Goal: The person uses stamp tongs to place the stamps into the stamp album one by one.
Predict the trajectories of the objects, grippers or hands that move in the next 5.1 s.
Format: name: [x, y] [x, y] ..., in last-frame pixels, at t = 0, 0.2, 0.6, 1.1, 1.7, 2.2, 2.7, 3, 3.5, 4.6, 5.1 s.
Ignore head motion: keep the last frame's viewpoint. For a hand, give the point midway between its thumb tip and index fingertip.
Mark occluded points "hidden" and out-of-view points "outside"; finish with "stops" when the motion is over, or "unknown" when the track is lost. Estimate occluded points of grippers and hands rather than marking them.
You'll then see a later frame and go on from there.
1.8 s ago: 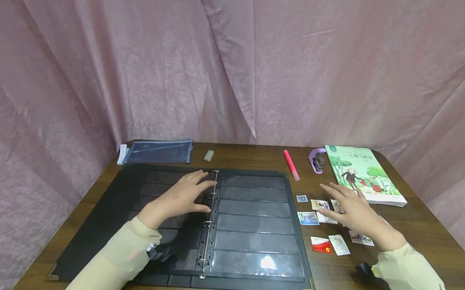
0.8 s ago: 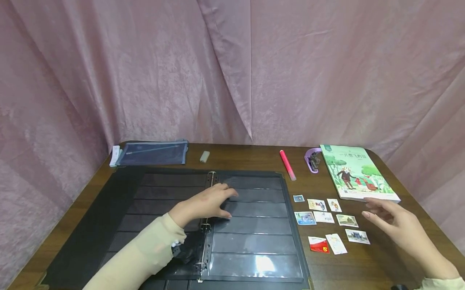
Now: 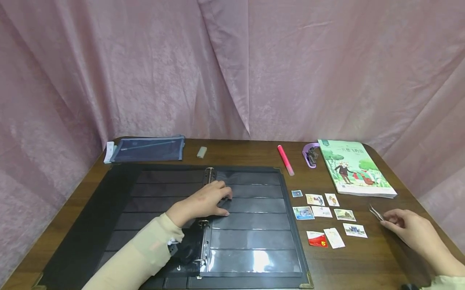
metal stamp tongs: [382, 218] [383, 219] [384, 219] [385, 209] [362, 196] [335, 198] [325, 196] [321, 193] [317, 196] [308, 187] [287, 186]
small dark blue stamp: [297, 193] [297, 193] [297, 193] [297, 193] [297, 193] [297, 193] [297, 193] [297, 193] [297, 193] [288, 186] [268, 184]
left hand: [228, 207] [228, 207] [227, 207] [228, 206] [227, 207] [227, 206] [227, 206] [228, 206] [228, 206] [228, 197] [228, 197]
right hand: [378, 220] [379, 222] [382, 223] [381, 209] [354, 195] [333, 195] [322, 194] [317, 192] [313, 194] [306, 187] [286, 186]

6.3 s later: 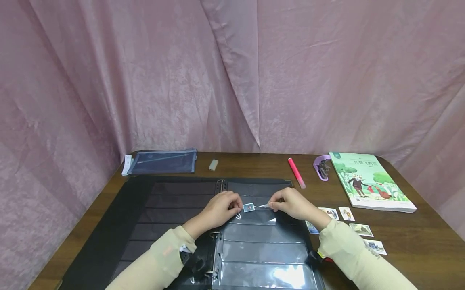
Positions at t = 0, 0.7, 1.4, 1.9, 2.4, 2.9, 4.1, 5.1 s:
metal stamp tongs: [269, 206] [270, 206] [274, 196] [290, 192] [312, 200] [332, 214] [342, 224] [338, 228]
right hand: [267, 206] [269, 204] [272, 197] [289, 193] [310, 200] [332, 213] [339, 226] [334, 227]

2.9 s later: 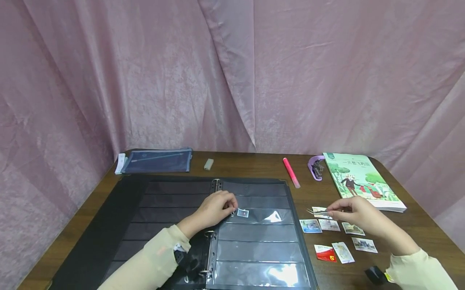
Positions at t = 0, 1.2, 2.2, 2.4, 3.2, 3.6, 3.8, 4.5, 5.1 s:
metal stamp tongs: [325, 213] [335, 223] [331, 227] [332, 226] [327, 226] [329, 225] [333, 221] [339, 210] [311, 201]
large light blue stamp: [310, 226] [310, 226] [308, 230] [308, 230] [308, 230] [309, 229] [312, 228] [314, 214] [288, 203]
right hand: [325, 212] [332, 225] [328, 226] [330, 227] [326, 225] [329, 224] [333, 223] [339, 210] [310, 200]

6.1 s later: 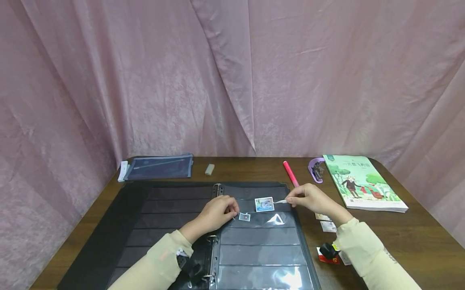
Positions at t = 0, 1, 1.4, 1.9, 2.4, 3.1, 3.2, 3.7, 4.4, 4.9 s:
metal stamp tongs: [286, 201] [281, 205] [281, 209] [280, 202] [278, 206] [278, 205] [281, 203] [297, 195] [324, 201] [341, 211]
large light blue stamp: [264, 205] [260, 210] [261, 213] [261, 213] [260, 215] stops
right hand: [285, 201] [278, 205] [280, 207] [280, 201] [278, 204] [278, 204] [280, 202] [296, 196] [322, 200] [339, 211]

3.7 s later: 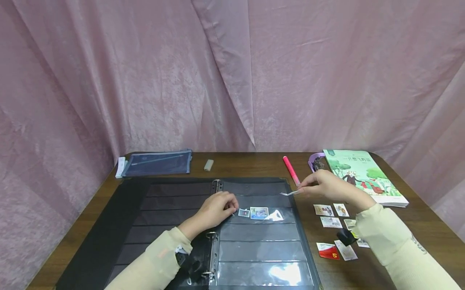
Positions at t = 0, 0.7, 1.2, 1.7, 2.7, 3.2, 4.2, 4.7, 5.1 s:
metal stamp tongs: [297, 192] [324, 198] [342, 207] [362, 210] [363, 212] [362, 210] [345, 193] [322, 189] [310, 191]
white stamp with orange figure: [341, 209] [341, 209] [341, 209] [341, 209] [341, 209] [339, 210] [323, 195] [300, 192] [289, 194]
right hand: [296, 192] [323, 197] [340, 207] [357, 209] [359, 211] [358, 209] [345, 193] [319, 189] [308, 190]

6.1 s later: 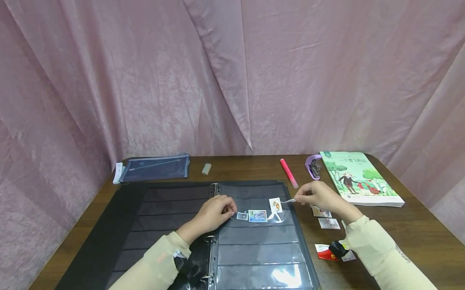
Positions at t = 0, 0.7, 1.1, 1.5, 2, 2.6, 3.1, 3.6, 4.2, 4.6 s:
metal stamp tongs: [294, 201] [294, 205] [294, 203] [290, 203] [290, 206] [296, 203] [316, 204] [335, 208] [348, 208] [346, 211]
white stamp with orange figure: [275, 205] [276, 212] [276, 214] stops
right hand: [293, 200] [293, 204] [295, 202] [289, 202] [290, 205] [296, 201] [315, 204] [333, 207] [345, 208] [344, 211]

